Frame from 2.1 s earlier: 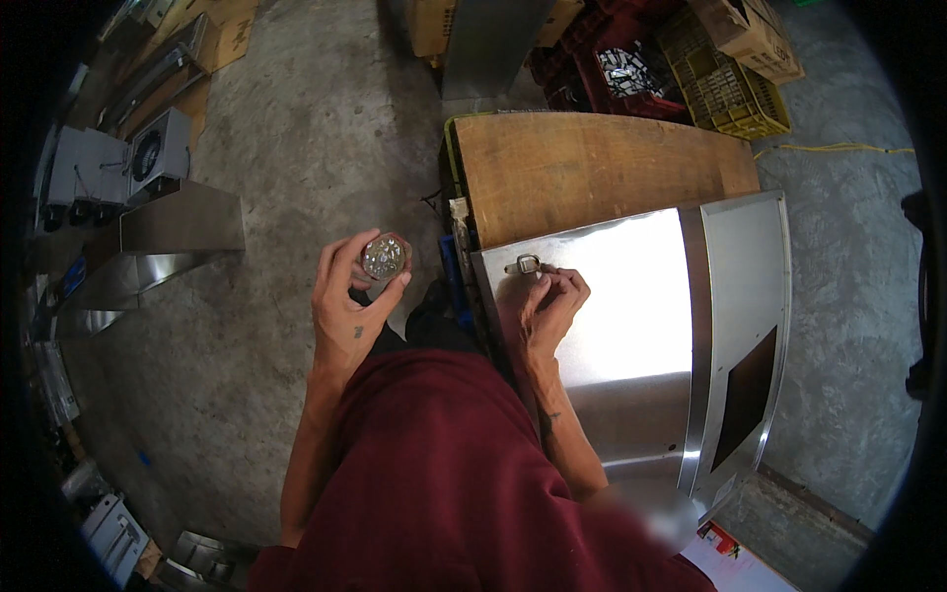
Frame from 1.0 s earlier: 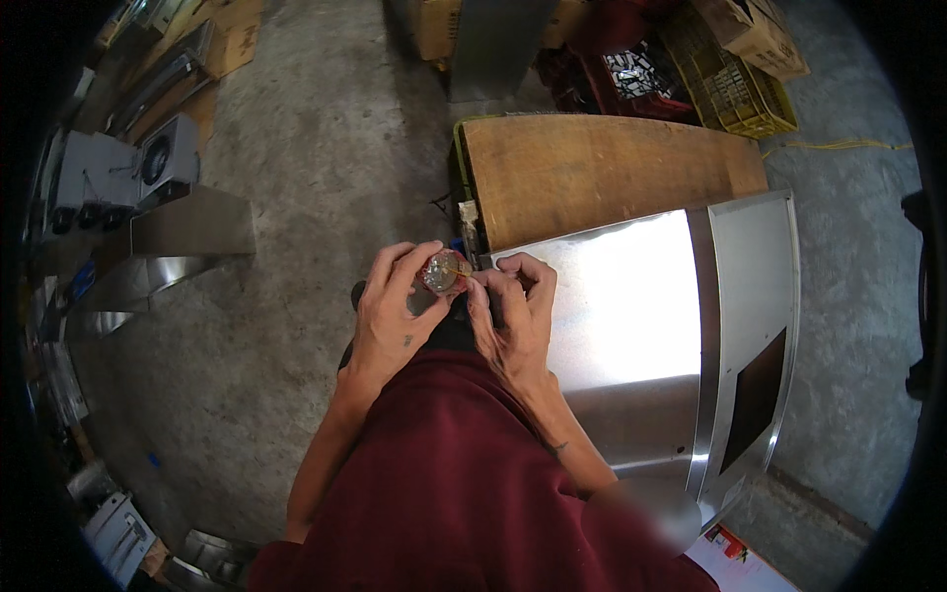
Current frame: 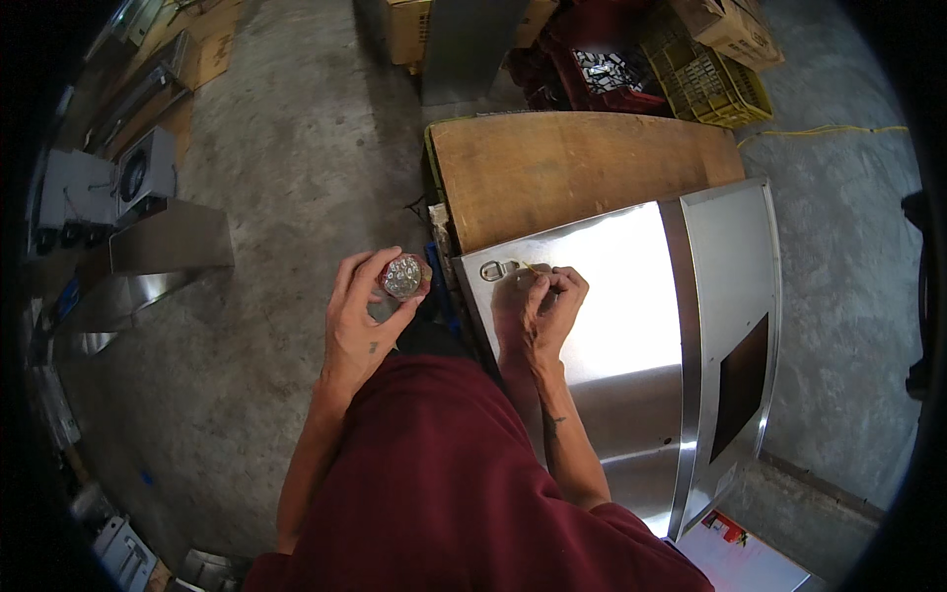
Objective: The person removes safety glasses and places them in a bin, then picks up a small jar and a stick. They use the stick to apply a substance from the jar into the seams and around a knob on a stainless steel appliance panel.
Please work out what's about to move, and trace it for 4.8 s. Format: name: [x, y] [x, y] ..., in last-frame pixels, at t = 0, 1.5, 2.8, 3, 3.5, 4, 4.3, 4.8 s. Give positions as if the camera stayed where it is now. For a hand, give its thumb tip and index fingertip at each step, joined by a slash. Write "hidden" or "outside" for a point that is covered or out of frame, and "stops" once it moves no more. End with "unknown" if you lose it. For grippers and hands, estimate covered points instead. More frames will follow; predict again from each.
small clear jar: [402, 277] [399, 280] [400, 281] [405, 281] [430, 285] [430, 286] [416, 285] [413, 289]
thin wooden stick: [531, 268] [524, 271] [523, 272] [537, 273] [446, 288] [471, 284] [535, 270] [525, 270]
left hand: [413, 298]/[397, 250] [410, 301]/[394, 251] [411, 303]/[395, 253] [415, 303]/[399, 255] [431, 307]/[424, 256] [433, 308]/[424, 257] [425, 306]/[415, 256] [422, 311]/[411, 261]
right hand: [537, 277]/[548, 274] [526, 280]/[538, 275] [530, 281]/[541, 277] [540, 284]/[549, 282] [450, 302]/[463, 287] [484, 297]/[499, 287] [542, 282]/[552, 278] [528, 280]/[541, 274]

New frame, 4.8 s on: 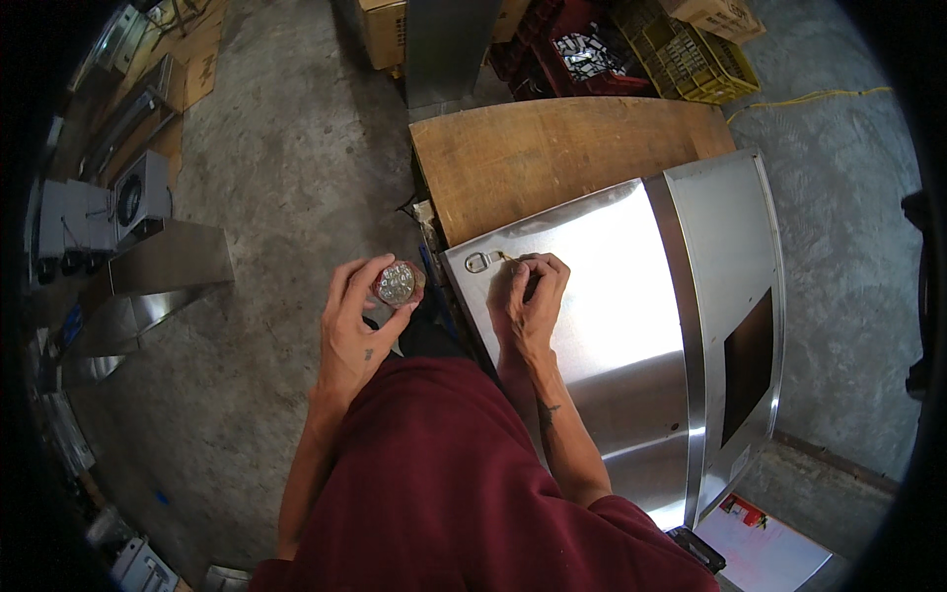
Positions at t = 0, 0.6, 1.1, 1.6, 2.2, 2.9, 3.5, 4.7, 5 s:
small clear jar: [395, 284] [392, 286] [393, 285] [392, 285] [400, 284] [463, 269] [471, 227] [495, 178] [501, 176]
thin wooden stick: [512, 259] [510, 257] [511, 259] [511, 260] [527, 260] [481, 259] [562, 245] [693, 190] [686, 191]
left hand: [406, 306]/[390, 256] [404, 306]/[387, 258] [406, 307]/[388, 257] [406, 306]/[387, 257] [412, 305]/[396, 258] [463, 293]/[469, 237] [473, 252]/[481, 196] [498, 203]/[508, 158] [504, 200]/[510, 156]
right hand: [516, 269]/[528, 262] [516, 268]/[528, 260] [517, 268]/[529, 261] [516, 270]/[528, 262] [534, 273]/[542, 270] [489, 274]/[505, 261] [576, 261]/[584, 258] [702, 206]/[704, 209] [691, 203]/[696, 207]

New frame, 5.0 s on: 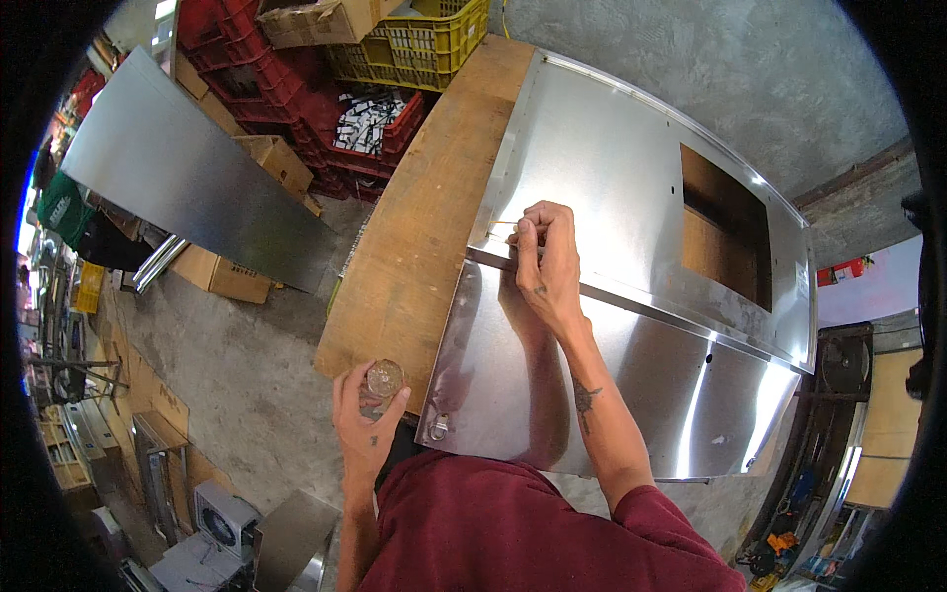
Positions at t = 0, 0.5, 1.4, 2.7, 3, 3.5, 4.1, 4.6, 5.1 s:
small clear jar: [382, 382] [386, 368] [388, 368] [390, 377] [389, 375] [390, 376] [391, 375] [419, 350] [424, 348]
thin wooden stick: [505, 222] [497, 232] [497, 234] [487, 239] [484, 238] [483, 239] [488, 235] [437, 342] [449, 320]
left hand: [401, 392]/[372, 363] [406, 380]/[378, 348] [409, 380]/[379, 348] [407, 388]/[378, 355] [406, 385]/[378, 354] [407, 387]/[378, 355] [410, 385]/[381, 353] [437, 366]/[409, 325] [439, 365]/[413, 325]
right hand: [519, 226]/[527, 221] [515, 232]/[525, 227] [512, 231]/[521, 227] [503, 238]/[512, 230] [497, 237]/[506, 229] [498, 238]/[506, 230] [508, 235]/[513, 229] [451, 349]/[453, 332] [469, 327]/[474, 310]

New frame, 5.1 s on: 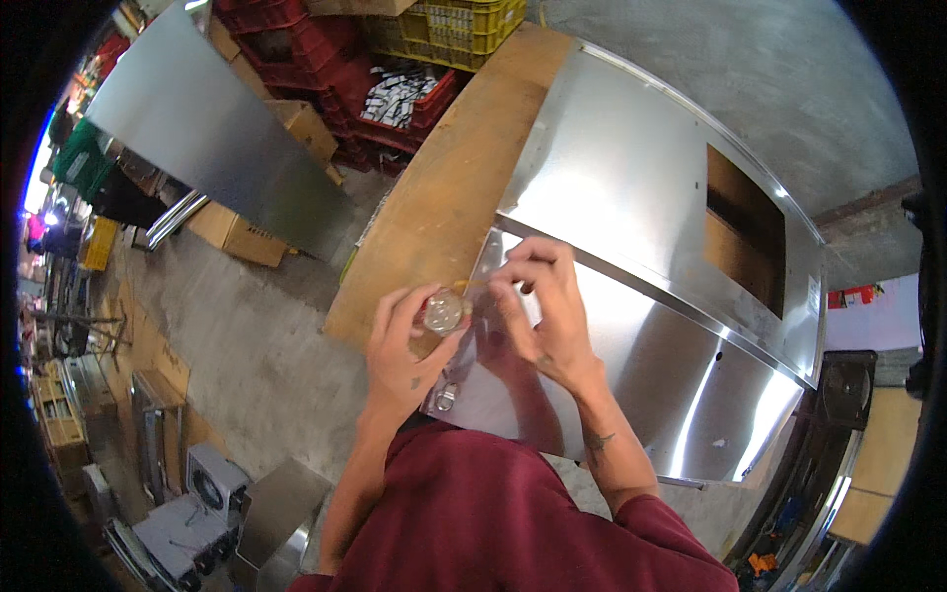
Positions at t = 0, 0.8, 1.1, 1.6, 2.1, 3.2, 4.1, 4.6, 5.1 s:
small clear jar: [442, 312] [414, 320] [413, 314] [416, 313] [416, 314] [451, 280] [448, 289] [428, 298] [427, 301]
thin wooden stick: [473, 281] [530, 198] [527, 202] [522, 205] [524, 204] [498, 254] [564, 189] [538, 180] [531, 182]
left hand: [455, 332]/[434, 287] [432, 335]/[406, 297] [433, 331]/[407, 291] [435, 329]/[411, 291] [436, 330]/[411, 293] [465, 303]/[443, 258] [461, 311]/[441, 264] [444, 316]/[420, 274] [446, 320]/[422, 278]
right hand: [493, 291]/[500, 273] [547, 191]/[553, 188] [542, 198]/[548, 192] [535, 202]/[539, 193] [537, 200]/[542, 194] [517, 263]/[527, 241] [570, 190]/[577, 180] [556, 168]/[559, 170] [548, 172]/[553, 171]

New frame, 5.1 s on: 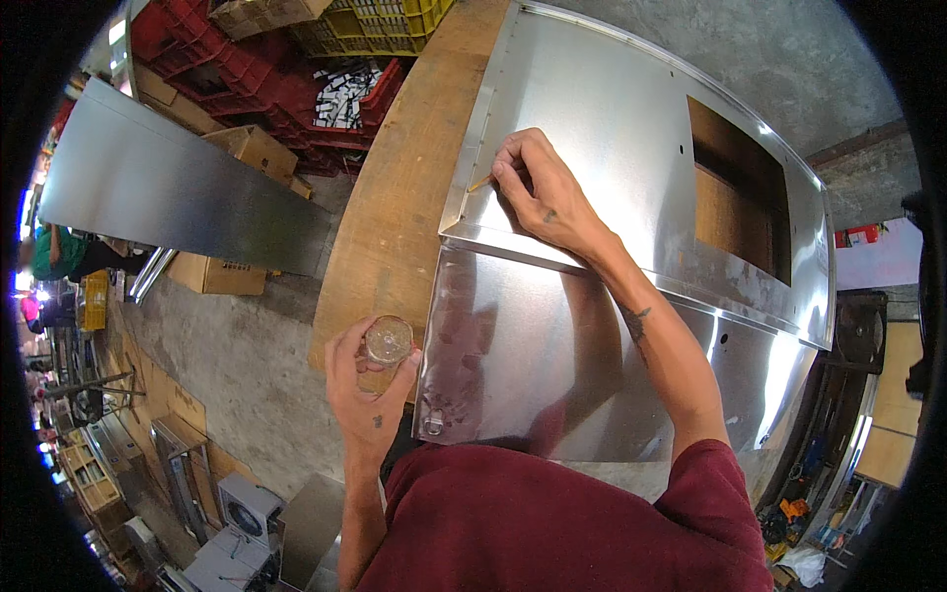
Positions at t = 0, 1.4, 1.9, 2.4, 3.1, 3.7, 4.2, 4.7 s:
small clear jar: [386, 342] [384, 341] [411, 331] [406, 332] [382, 346] stops
thin wooden stick: [479, 184] [520, 193] [415, 322] [491, 225] [491, 153] stops
left hand: [411, 357]/[375, 319] [407, 356]/[368, 319] [431, 349]/[398, 302] [427, 350]/[391, 306] [405, 360]/[367, 324] stops
right hand: [497, 170]/[504, 166] [529, 188]/[532, 181] [432, 334]/[439, 314] [507, 222]/[513, 209] [509, 136]/[513, 139] [504, 141]/[510, 141] stops

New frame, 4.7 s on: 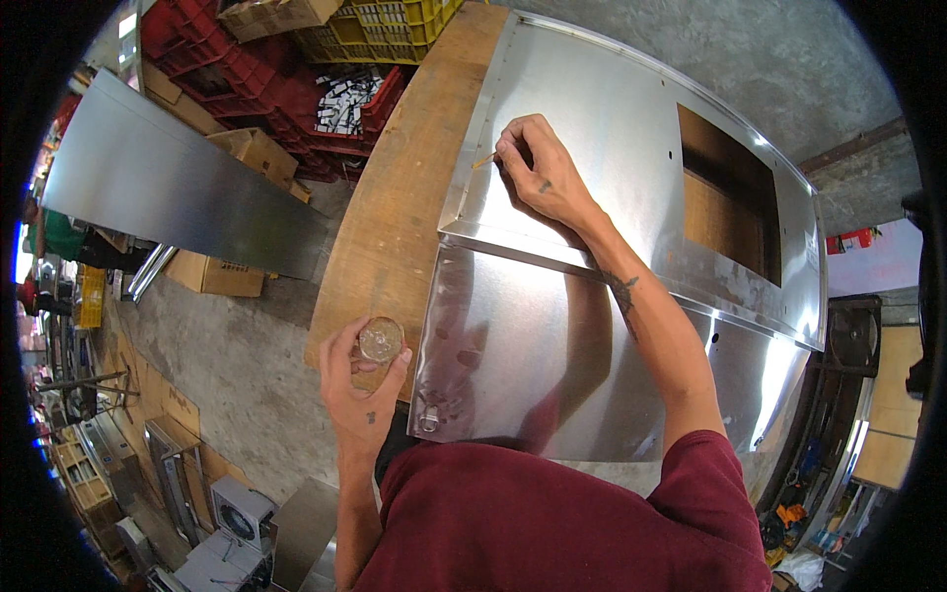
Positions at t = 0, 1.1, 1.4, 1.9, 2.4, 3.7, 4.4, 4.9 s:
small clear jar: [379, 342] [404, 324] [412, 328] [408, 328] [386, 338] stops
thin wooden stick: [484, 160] [432, 299] [415, 315] [464, 278] [506, 117] [490, 139] stops
left hand: [399, 356]/[363, 318] [424, 344]/[389, 299] [432, 347]/[399, 301] [428, 347]/[396, 302] [408, 352]/[375, 315] [400, 358]/[368, 321] stops
right hand: [499, 147]/[506, 145] [457, 301]/[460, 282] [432, 323]/[438, 302] [478, 274]/[482, 253] [523, 107]/[524, 113] [503, 127]/[509, 128] stops

